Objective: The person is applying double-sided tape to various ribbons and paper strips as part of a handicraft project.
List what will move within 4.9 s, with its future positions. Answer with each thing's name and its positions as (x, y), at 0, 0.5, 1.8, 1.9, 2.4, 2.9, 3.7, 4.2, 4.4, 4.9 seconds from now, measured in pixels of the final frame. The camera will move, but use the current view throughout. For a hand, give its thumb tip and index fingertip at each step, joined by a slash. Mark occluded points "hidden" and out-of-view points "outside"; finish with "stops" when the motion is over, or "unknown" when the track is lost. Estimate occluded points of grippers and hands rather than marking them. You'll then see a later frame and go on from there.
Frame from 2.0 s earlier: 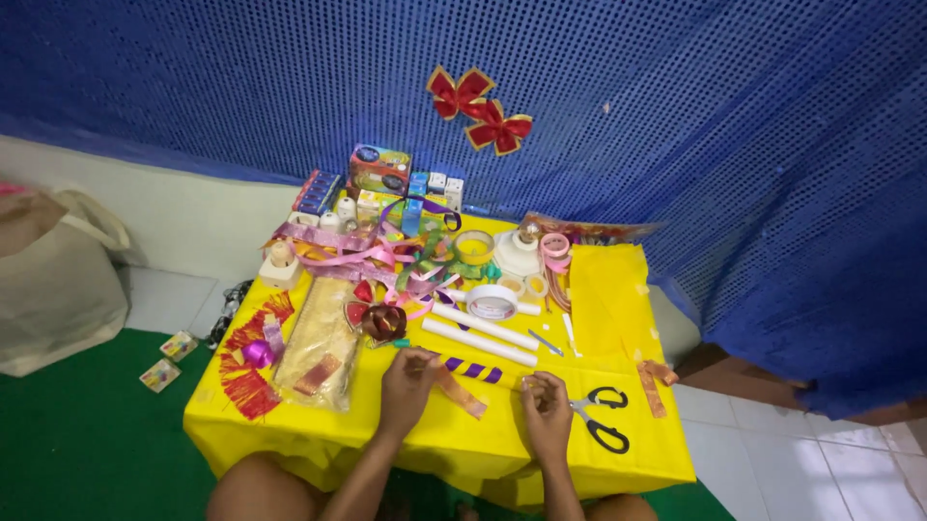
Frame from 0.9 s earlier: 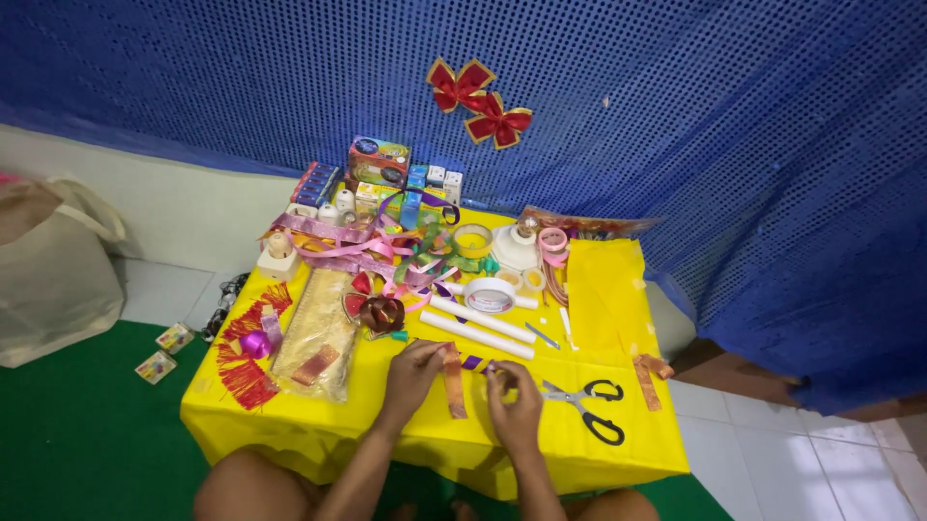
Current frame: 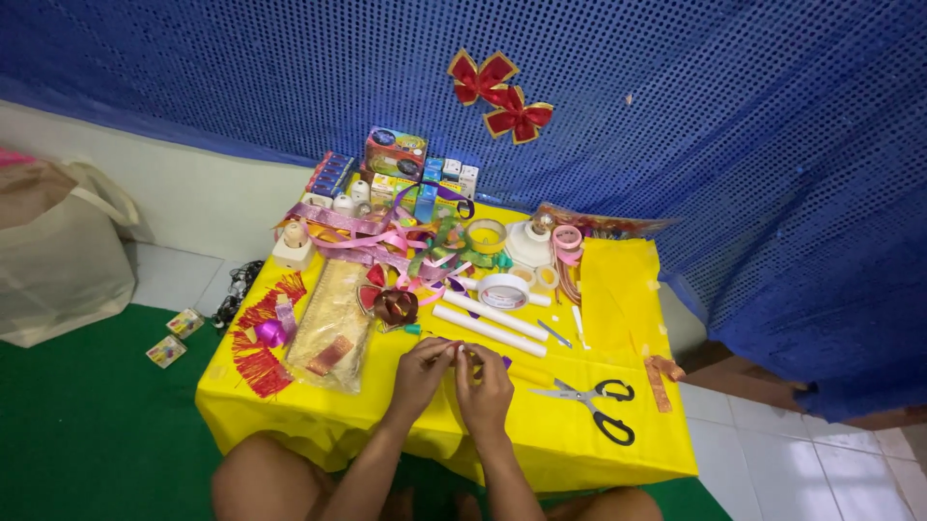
short copper-red ribbon strip: (458, 352) (454, 351) (455, 349) (455, 350) (457, 349) (458, 349) (498, 293) (540, 257) (537, 262) (553, 266)
left hand: (454, 349)/(464, 344) (454, 348)/(465, 344) (452, 348)/(464, 345) (451, 347)/(464, 345) (451, 346)/(462, 346) (457, 350)/(461, 345) (498, 276)/(492, 289) (535, 222)/(533, 233) (538, 225)/(536, 237) (550, 231)/(557, 228)
right hand: (459, 355)/(466, 348) (453, 352)/(463, 346) (454, 352)/(466, 344) (454, 351)/(465, 343) (456, 353)/(465, 341) (456, 360)/(463, 346) (518, 289)/(517, 276) (570, 239)/(562, 231) (554, 244)/(548, 235) (555, 246)/(559, 242)

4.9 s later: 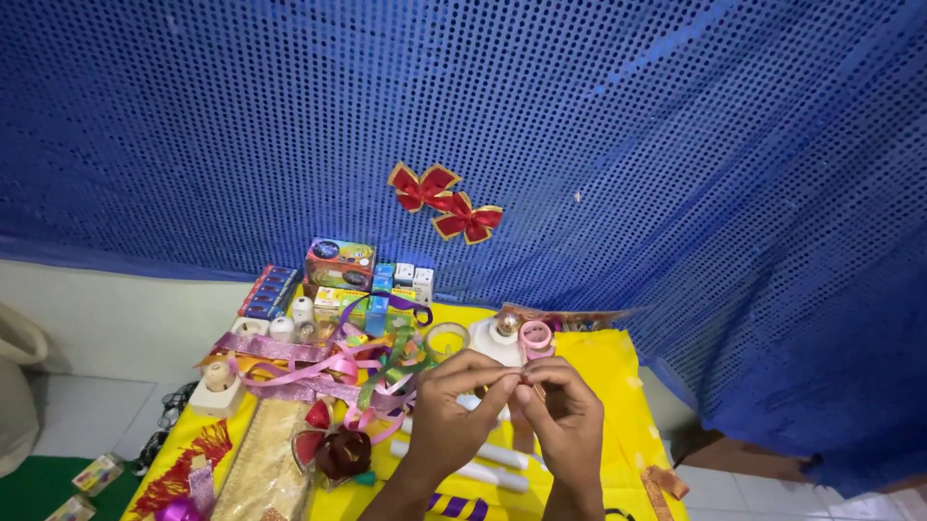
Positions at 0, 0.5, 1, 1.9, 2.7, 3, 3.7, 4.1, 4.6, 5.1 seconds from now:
short copper-red ribbon strip: (521, 420) (526, 409) (510, 410) (521, 384) (524, 370) (524, 372) (522, 375) stops
left hand: (512, 380)/(520, 373) (513, 379)/(526, 367) (514, 380)/(515, 382) (515, 382)/(514, 393) (525, 378)/(526, 369) (524, 379)/(523, 369) (523, 384)/(526, 375) stops
right hand: (521, 388)/(525, 382) (526, 384)/(538, 375) (524, 381)/(536, 373) (525, 386)/(541, 372) (535, 374)/(557, 374) (534, 379)/(558, 377) (533, 386)/(559, 389) stops

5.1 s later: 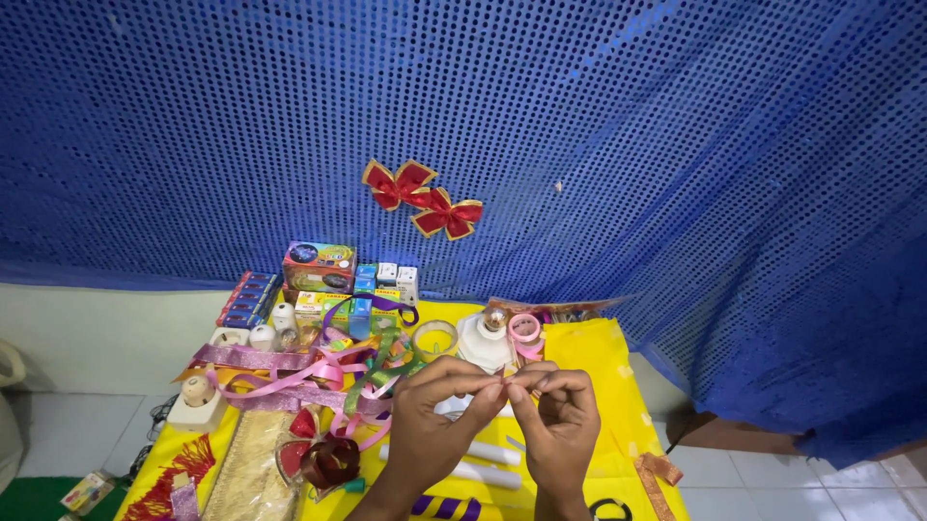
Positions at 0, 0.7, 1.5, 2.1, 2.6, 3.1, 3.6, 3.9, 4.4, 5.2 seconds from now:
short copper-red ribbon strip: (501, 379) (501, 382) (493, 430) (504, 438) (515, 429) (502, 422) stops
left hand: (499, 388)/(504, 383) (497, 389)/(504, 383) (505, 403)/(499, 372) (496, 388)/(497, 387) (497, 389)/(496, 389) (494, 391)/(496, 383) (490, 403)/(482, 374) (494, 405)/(485, 375) (493, 404)/(481, 378) (489, 403)/(483, 387)
right hand: (515, 387)/(540, 392) (515, 388)/(541, 392) (517, 404)/(541, 397) (506, 403)/(532, 380) stops

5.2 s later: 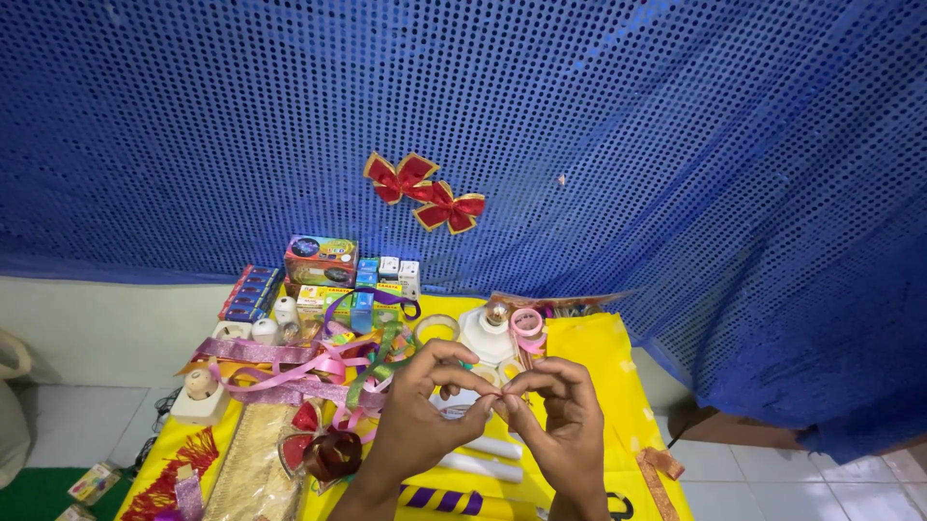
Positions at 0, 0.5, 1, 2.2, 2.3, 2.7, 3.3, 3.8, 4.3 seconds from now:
short copper-red ribbon strip: (503, 411) (504, 412) (504, 412) (503, 411) (504, 411) (504, 392) (509, 405) stops
left hand: (490, 398)/(484, 382) (494, 394)/(476, 366) (494, 394)/(485, 374) (486, 389)/(491, 381) (485, 388)/(493, 381) (492, 382)/(485, 376) (503, 390)/(504, 384) stops

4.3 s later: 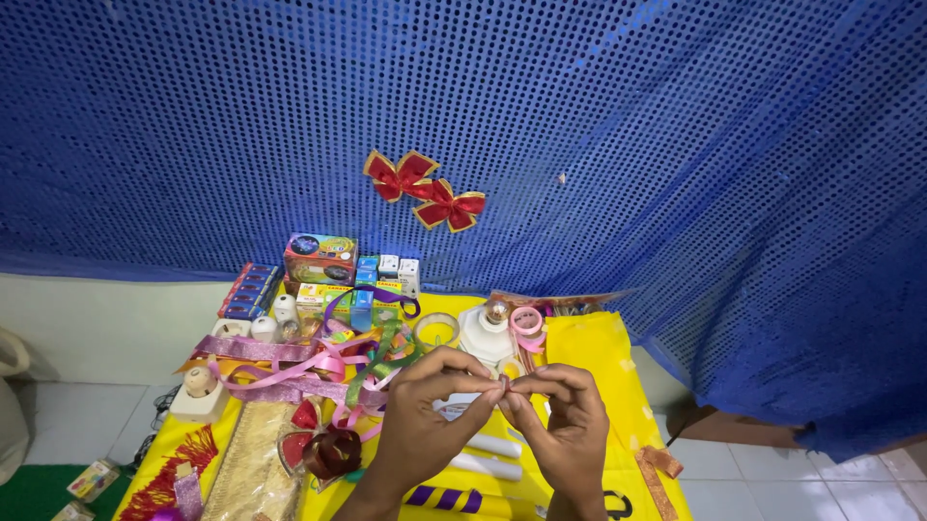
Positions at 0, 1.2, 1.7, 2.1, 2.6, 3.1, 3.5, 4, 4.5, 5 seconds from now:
short copper-red ribbon strip: (508, 408) (544, 378) (535, 383) (518, 387) (521, 409) (524, 413) (517, 447) (520, 450) (520, 455) (507, 371)
left hand: (500, 390)/(503, 390) (484, 433)/(467, 419) (426, 475)/(434, 475) (494, 412)/(486, 395) (513, 385)/(513, 377) (509, 385)/(509, 381) (514, 404)/(511, 397) (510, 414)/(511, 406) (505, 415)/(508, 408) (502, 381)/(496, 371)
right hand: (509, 398)/(537, 376) (553, 362)/(588, 333) (545, 364)/(579, 338) (527, 372)/(555, 348) (523, 390)/(552, 363) (537, 383)/(554, 367) (516, 399)/(512, 388) (518, 407)/(513, 405) (515, 409)/(513, 407) (519, 382)/(512, 376)

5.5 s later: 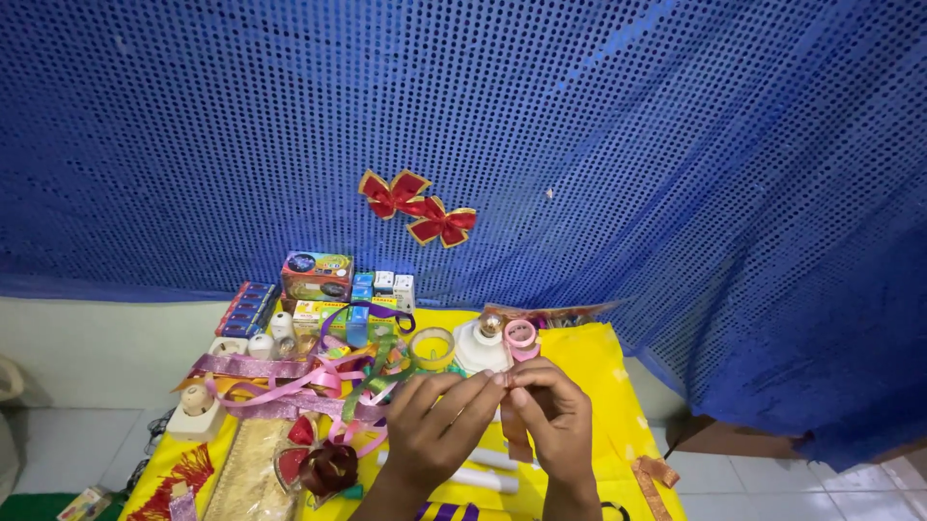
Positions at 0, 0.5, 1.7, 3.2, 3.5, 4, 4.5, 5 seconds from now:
short copper-red ribbon strip: (514, 424) (524, 431) (517, 435) (519, 435) (520, 435) (520, 436) (519, 435) (530, 447)
left hand: (495, 391)/(500, 382) (502, 397)/(508, 384) (499, 395)/(504, 392) (502, 396)/(505, 393) (502, 395)/(505, 393) (501, 395)/(504, 392) (500, 399)/(509, 390) (479, 415)/(516, 384)

